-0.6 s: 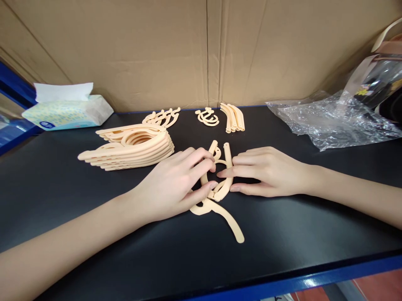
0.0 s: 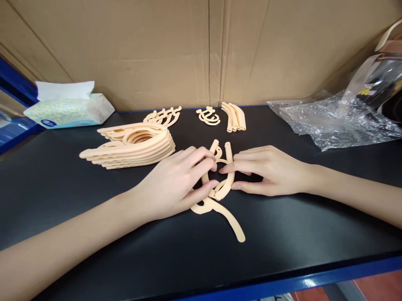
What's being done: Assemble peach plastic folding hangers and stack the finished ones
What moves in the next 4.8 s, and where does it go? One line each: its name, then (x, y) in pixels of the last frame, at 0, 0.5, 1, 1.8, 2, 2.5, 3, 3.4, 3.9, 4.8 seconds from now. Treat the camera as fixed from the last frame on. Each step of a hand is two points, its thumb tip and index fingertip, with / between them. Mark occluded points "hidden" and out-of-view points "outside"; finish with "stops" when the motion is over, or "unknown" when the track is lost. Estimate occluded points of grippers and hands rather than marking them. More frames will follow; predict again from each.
right hand: (234, 187)/(223, 176) (234, 186)/(222, 175) (234, 186)/(222, 175) (234, 182)/(226, 176) (234, 178)/(226, 174) stops

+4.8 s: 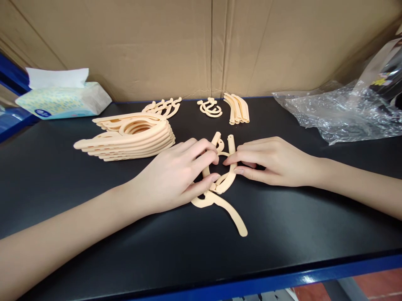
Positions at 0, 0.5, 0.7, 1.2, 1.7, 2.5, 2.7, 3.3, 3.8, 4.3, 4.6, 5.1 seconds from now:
peach folding hanger body: (221, 171) (221, 170) (221, 171) (221, 171) (221, 171) (220, 171) (222, 170) (227, 170) (226, 164) (222, 162) (222, 162) (227, 162)
left hand: (218, 176)/(214, 168) (217, 175)/(213, 167) (217, 175)/(212, 168) (217, 175)/(212, 168) (216, 176)/(210, 169) (215, 174)/(212, 168) (216, 174)/(213, 167) (205, 166)/(218, 170) (210, 170)/(220, 158) (212, 171)/(221, 151) (212, 172)/(219, 155) (220, 178)/(222, 148)
right hand: (236, 170)/(226, 166) (236, 171)/(226, 166) (236, 171)/(226, 166) (235, 171)/(225, 166) (236, 171)/(226, 167) (238, 174)/(227, 168) (239, 172)/(232, 170) (239, 171)/(236, 170) (233, 193)/(227, 156) (235, 174)/(240, 165) (231, 175)/(245, 166) (235, 177)/(245, 162)

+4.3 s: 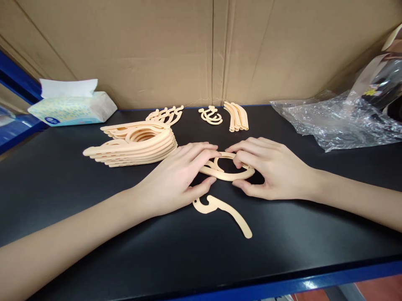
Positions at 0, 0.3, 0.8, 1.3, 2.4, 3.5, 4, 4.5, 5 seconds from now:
peach folding hanger body: (223, 168) (223, 168) (228, 168) (228, 163) (232, 162) (257, 157) (259, 162) (245, 171) (218, 172)
peach hooked hanger extension arm: (225, 207) (225, 207) (225, 207) (225, 207) (225, 207) (225, 207) (226, 209) (225, 228) (223, 241)
left hand: (214, 177)/(222, 158) (214, 178)/(220, 161) (221, 184)/(223, 155) (218, 174)/(221, 144) (208, 162)/(219, 148) (210, 176)/(215, 166) (219, 188)/(218, 175) (215, 190)/(235, 187) (216, 190)/(212, 190)
right hand: (236, 180)/(240, 171) (232, 181)/(245, 172) (236, 183)/(245, 168) (237, 161)/(251, 165) (240, 141)/(245, 151) (245, 148)/(237, 147) (248, 152)/(235, 154) (242, 175)/(235, 175) (249, 298)/(229, 255)

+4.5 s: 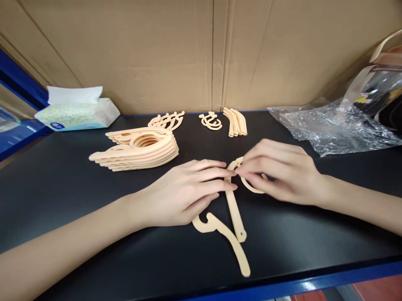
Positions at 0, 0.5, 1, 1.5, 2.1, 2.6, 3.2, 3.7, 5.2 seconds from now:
peach folding hanger body: (244, 176) (218, 177) (210, 165) (210, 164) (211, 165) (211, 164) (210, 157) (210, 159) (207, 166)
peach hooked hanger extension arm: (225, 231) (224, 243) (228, 186) (242, 190) (254, 163) (256, 148) (256, 151) (256, 153) (254, 168)
left hand: (215, 194)/(235, 190) (216, 194)/(212, 193) (214, 175)/(209, 177) (208, 167)/(205, 174) (217, 185)/(226, 175) (213, 180)/(210, 183) (208, 168)/(203, 173) (209, 169)/(203, 175) (216, 180)/(215, 181)
right hand: (241, 180)/(234, 180) (249, 297)/(230, 258) (232, 220)/(223, 197) (232, 203)/(241, 195) (250, 156)/(252, 162) (249, 139)/(254, 144) (243, 151)/(252, 163) (239, 161)/(237, 162) (236, 172)/(245, 180)

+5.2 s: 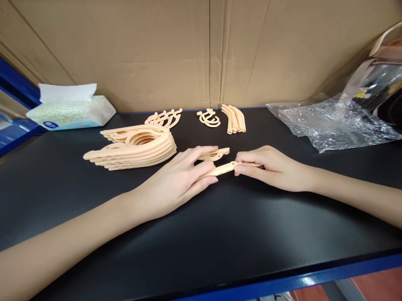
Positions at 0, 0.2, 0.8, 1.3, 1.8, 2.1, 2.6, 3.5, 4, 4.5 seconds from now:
peach folding hanger body: (205, 164) (206, 162) (211, 163) (211, 168) (212, 174) (212, 175) (213, 174) (212, 173) (213, 172) (214, 175)
peach hooked hanger extension arm: (252, 165) (253, 161) (253, 174) (253, 167) (255, 175) (255, 177) (258, 174) (258, 173) (258, 170) (257, 176)
left hand: (215, 178)/(213, 179) (214, 177)/(212, 178) (218, 182)/(212, 184) (221, 188)/(215, 185) (224, 192)/(217, 189) (222, 194)/(221, 188) (222, 192)/(224, 184) (220, 190)/(220, 185) (222, 190)/(224, 179) (223, 193)/(223, 186)
right hand: (234, 169)/(244, 177) (235, 167)/(251, 171) (230, 186)/(244, 182) (233, 180)/(239, 178) (231, 186)/(248, 185) (235, 187)/(245, 187) (231, 188)/(253, 187) (231, 186)/(251, 183) (230, 187)/(245, 180) (233, 186)/(245, 185)

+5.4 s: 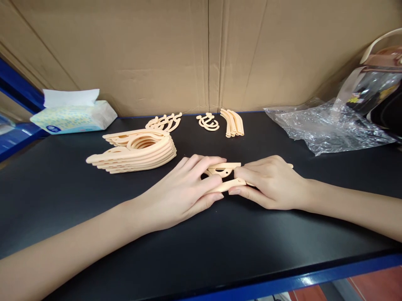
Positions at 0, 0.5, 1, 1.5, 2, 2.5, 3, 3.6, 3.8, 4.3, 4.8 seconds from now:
peach folding hanger body: (212, 180) (213, 182) (207, 175) (206, 170) (205, 171) stops
peach hooked hanger extension arm: (261, 176) (264, 173) (257, 162) (240, 144) (230, 147) (219, 157) (218, 161) stops
left hand: (220, 194)/(219, 191) (221, 198)/(223, 189) (213, 175)/(213, 176) (208, 170)/(215, 171) (210, 173)/(209, 176) stops
right hand: (232, 188)/(243, 188) (234, 188)/(243, 189) (239, 182)/(240, 185) (238, 162)/(234, 158) (233, 165)/(231, 155) (232, 172)/(223, 163) (231, 177)/(222, 167) (230, 178)/(224, 170) (230, 180)/(222, 169) stops

